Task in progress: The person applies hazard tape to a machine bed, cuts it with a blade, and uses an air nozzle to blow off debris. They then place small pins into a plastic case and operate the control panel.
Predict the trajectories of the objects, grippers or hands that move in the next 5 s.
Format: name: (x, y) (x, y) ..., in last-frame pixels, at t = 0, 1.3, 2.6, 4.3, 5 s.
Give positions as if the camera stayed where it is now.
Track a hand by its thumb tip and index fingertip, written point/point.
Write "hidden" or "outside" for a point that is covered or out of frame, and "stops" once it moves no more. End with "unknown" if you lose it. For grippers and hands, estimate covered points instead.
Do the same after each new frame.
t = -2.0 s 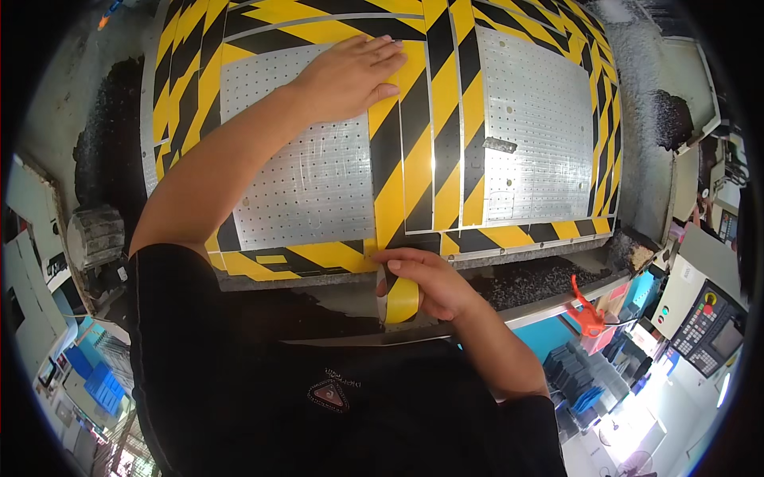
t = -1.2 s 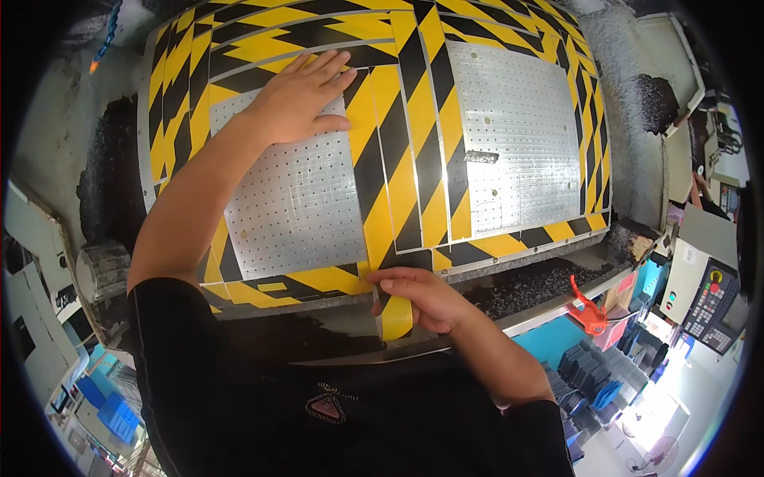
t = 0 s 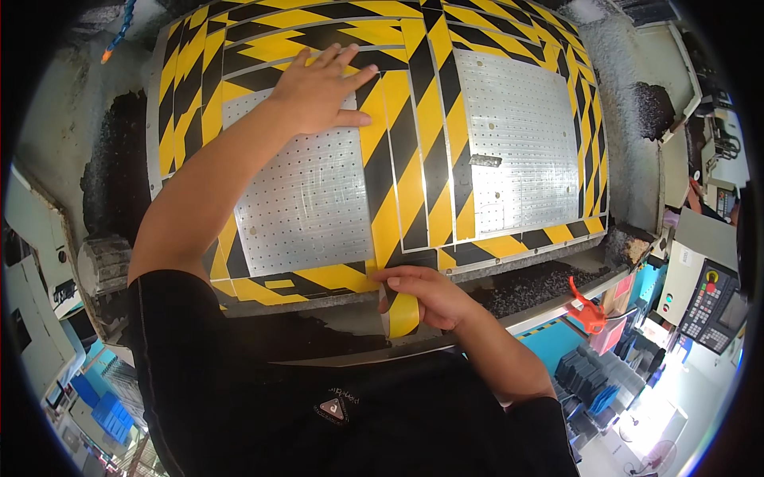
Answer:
yellow and black hazard tape roll: (401, 314) (401, 312) (400, 303) (567, 304) (486, 329)
small metal blade: (486, 161) (486, 161) (457, 178) (451, 188) (451, 188)
left hand: (362, 118)/(370, 66) (359, 280)/(405, 225) (391, 165)/(382, 110) (391, 161)/(383, 107) (413, 123)/(391, 77)
right hand: (393, 280)/(375, 277) (394, 273)/(376, 275) (463, 188)/(467, 176) (562, 313)/(563, 302) (474, 339)/(478, 330)

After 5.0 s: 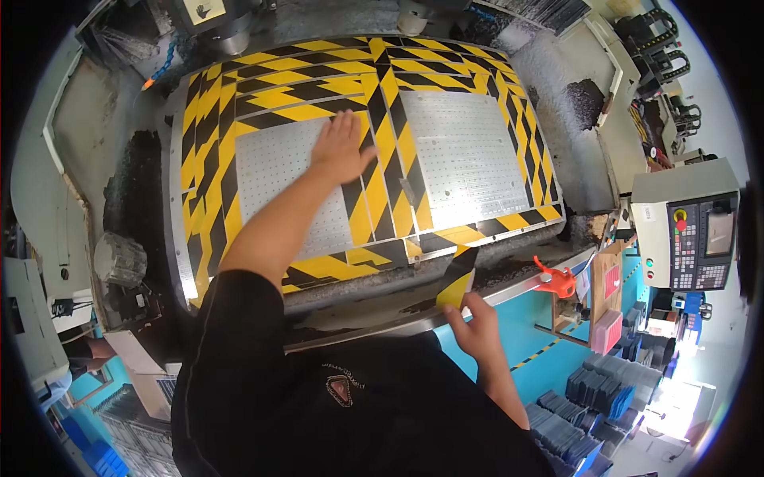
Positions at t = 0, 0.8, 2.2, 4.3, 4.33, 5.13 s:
yellow and black hazard tape roll: (455, 290) (340, 199) (330, 201) stops
orange air blow gun: (556, 281) (556, 281) (537, 220) (549, 163) (545, 175) (538, 153)
left hand: (375, 149)/(357, 117) (328, 338)/(347, 302) (328, 335)/(327, 327) (315, 358)/(312, 351) (310, 359)/(308, 351) (333, 359)/(328, 350)
right hand: (448, 305)/(451, 298) (368, 230)/(360, 218) (542, 246)/(541, 243) (540, 178)/(539, 190) (539, 188)/(538, 197) (527, 165)/(535, 174)

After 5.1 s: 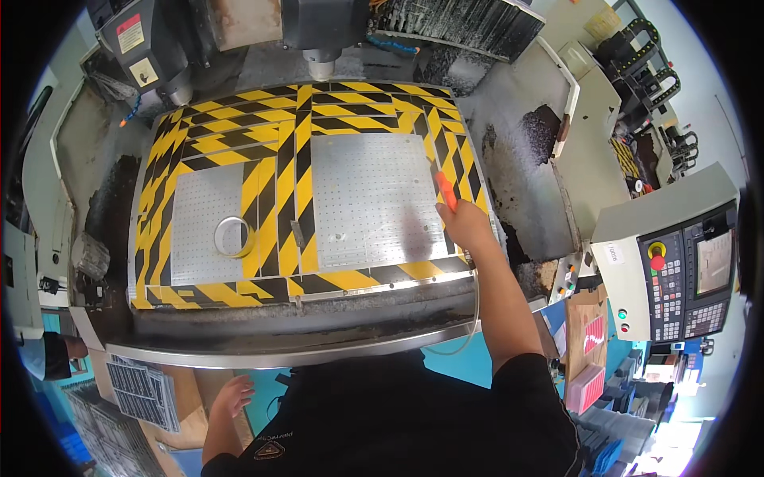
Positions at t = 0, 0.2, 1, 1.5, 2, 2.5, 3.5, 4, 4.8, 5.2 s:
yellow and black hazard tape roll: (234, 237) (234, 237) (244, 230) (337, 273) (373, 293) (406, 272) (463, 126) (452, 135) stops
orange air blow gun: (446, 192) (456, 194) (528, 312) stops
left hand: (248, 383)/(249, 375) (257, 387)/(260, 379) (248, 258)/(244, 251) (282, 290)/(281, 268) (317, 260)/(326, 262) (354, 231)/(347, 238) (299, 136)/(295, 128) (309, 148)/(303, 148) stops
right hand: (439, 207)/(455, 217) (450, 209)/(464, 221) (444, 353)/(451, 354) (361, 307)/(358, 297) (396, 322)/(395, 305) (427, 290)/(430, 275) (462, 138)/(452, 115) (457, 143)/(435, 142) (453, 145)/(433, 144) (448, 145)/(429, 145)

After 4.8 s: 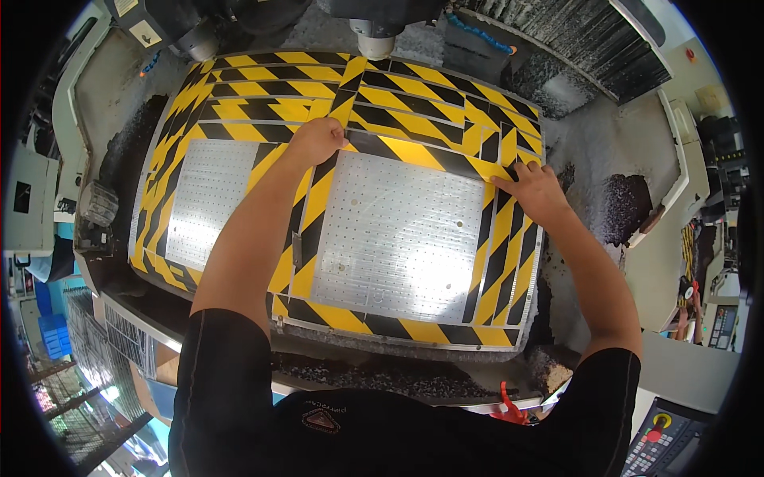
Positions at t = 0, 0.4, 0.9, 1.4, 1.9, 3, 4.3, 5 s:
small metal blade: (296, 249) (296, 249) (296, 249) (296, 249) (296, 249) (296, 249) (471, 284) (487, 174)
left hand: (345, 143)/(338, 140) (341, 142)/(334, 138) (341, 141)/(334, 139) (409, 173)/(408, 156) (486, 189)/(475, 155) (322, 185)/(311, 151) (486, 198)/(478, 153) (362, 190)/(356, 149)
right hand: (522, 187)/(498, 177) (516, 185)/(493, 176) (511, 188)/(491, 178) (507, 186)/(487, 171) (504, 185)/(496, 161) (322, 269)/(335, 246) (462, 298)/(468, 294) (485, 182)/(491, 173)

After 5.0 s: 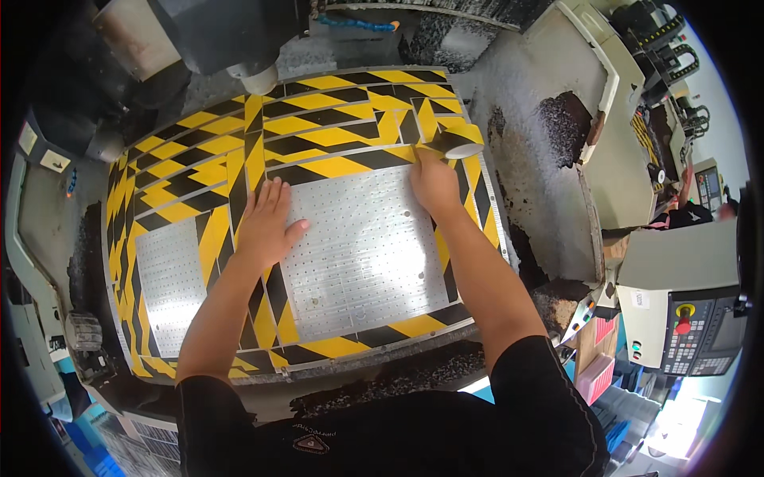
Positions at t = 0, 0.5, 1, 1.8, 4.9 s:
yellow and black hazard tape roll: (461, 142) (461, 142) (461, 142) (461, 142) (69, 390)
small metal blade: (415, 155) (419, 181) (305, 202) stops
orange air blow gun: (535, 366) (535, 366) (535, 366) (454, 439) (491, 370)
left hand: (304, 221)/(284, 184) (300, 223)/(283, 187) (218, 372)/(203, 330) (304, 417)/(307, 411) unknown
right hand: (417, 163)/(420, 151) (422, 191)/(424, 183) (465, 406)/(458, 413) (457, 447)/(465, 428) (483, 390)/(500, 385)

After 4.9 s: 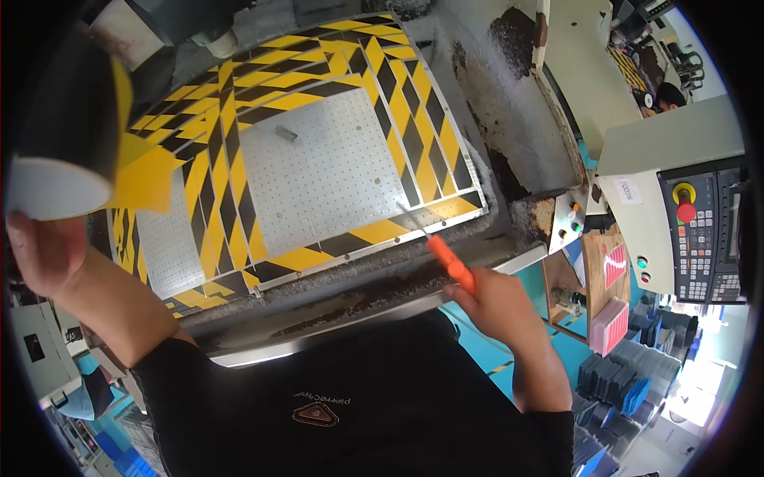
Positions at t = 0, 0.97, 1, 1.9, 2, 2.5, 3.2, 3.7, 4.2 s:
yellow and black hazard tape roll: (66, 131) (112, 93) (112, 94) (123, 91) (124, 82) (100, 259) outside (273, 455) (411, 434)
orange air blow gun: (452, 264) (415, 160) (418, 160) (442, 274) (449, 237) (502, 310) (546, 444) (548, 316) (534, 333)
right hand: (449, 290)/(472, 289) (410, 189)/(437, 198) (414, 188)/(440, 197) (444, 295)/(466, 291) (442, 261)/(464, 260) (492, 309)/(486, 281) (547, 409)/(528, 406) (500, 285)/(505, 259) (471, 372)/(466, 358)

